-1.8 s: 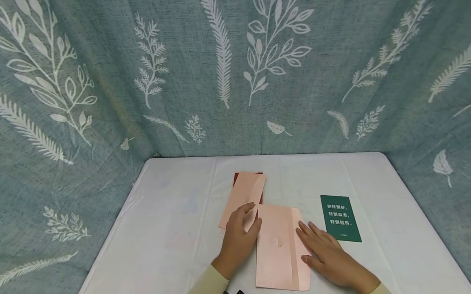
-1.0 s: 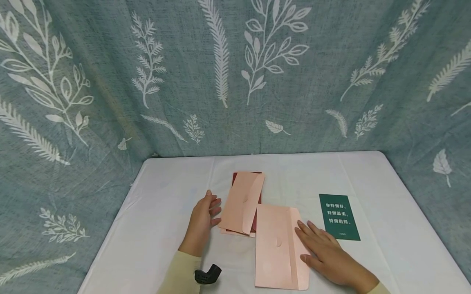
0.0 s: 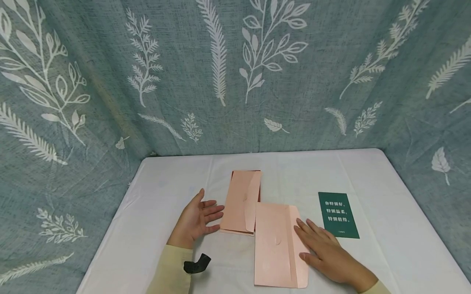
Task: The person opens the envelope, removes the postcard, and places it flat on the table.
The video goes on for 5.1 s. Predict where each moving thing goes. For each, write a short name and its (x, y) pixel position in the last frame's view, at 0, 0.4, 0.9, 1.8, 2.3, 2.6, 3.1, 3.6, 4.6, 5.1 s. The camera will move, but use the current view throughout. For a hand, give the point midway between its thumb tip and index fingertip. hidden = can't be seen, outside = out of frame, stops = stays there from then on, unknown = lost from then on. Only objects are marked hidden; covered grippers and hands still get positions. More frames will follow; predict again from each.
pink envelope: (241, 201) (242, 201) (242, 201) (250, 202) (253, 202) (254, 202) (259, 200) (259, 199) (248, 196) (233, 188)
left hand: (202, 194) (203, 194) (204, 196) (214, 197) (219, 198) (223, 198) (229, 198) (237, 204) (226, 204) (212, 197)

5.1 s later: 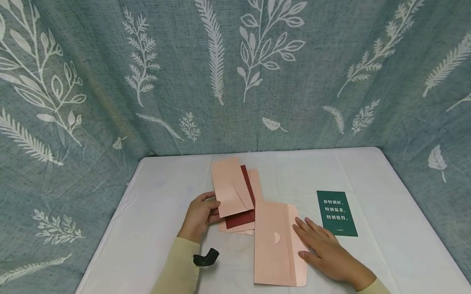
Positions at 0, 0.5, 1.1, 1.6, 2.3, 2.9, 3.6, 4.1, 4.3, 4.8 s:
pink envelope: (232, 187) (231, 183) (245, 192) (256, 205) (268, 231) (271, 237) stops
left hand: (211, 196) (211, 194) (223, 202) (233, 213) (243, 235) (246, 242) (237, 228) (246, 219) (255, 227) (262, 249)

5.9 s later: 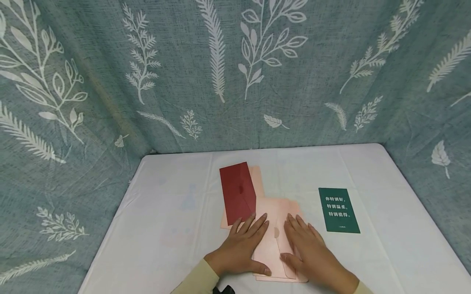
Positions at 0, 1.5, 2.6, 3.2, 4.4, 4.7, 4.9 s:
right hand: (272, 235) (267, 240) (269, 239) (272, 236) (286, 226) (286, 229) (286, 231)

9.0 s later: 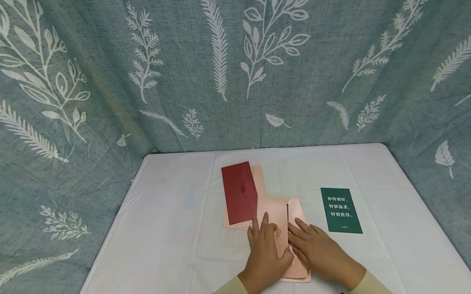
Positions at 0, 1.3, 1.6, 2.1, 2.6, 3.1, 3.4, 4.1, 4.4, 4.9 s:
blue postcard with white text: (287, 220) (292, 226) (294, 226) (297, 226) stops
right hand: (277, 238) (289, 234) (293, 234) (296, 234) (298, 234) (299, 230) (304, 221) (310, 210) (307, 208) (301, 209)

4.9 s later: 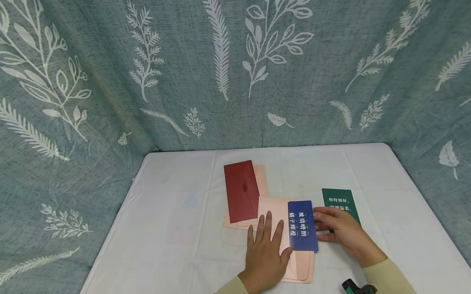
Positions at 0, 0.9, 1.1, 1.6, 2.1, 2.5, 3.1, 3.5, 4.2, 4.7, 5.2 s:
blue postcard with white text: (301, 225) (301, 226) (301, 225) (303, 225) (306, 224) (313, 222) (325, 218) (335, 215) (343, 214) stops
right hand: (302, 210) (298, 214) (298, 214) (301, 214) (305, 213) (312, 211) (325, 206) (335, 203) (344, 203) (348, 203) (352, 204)

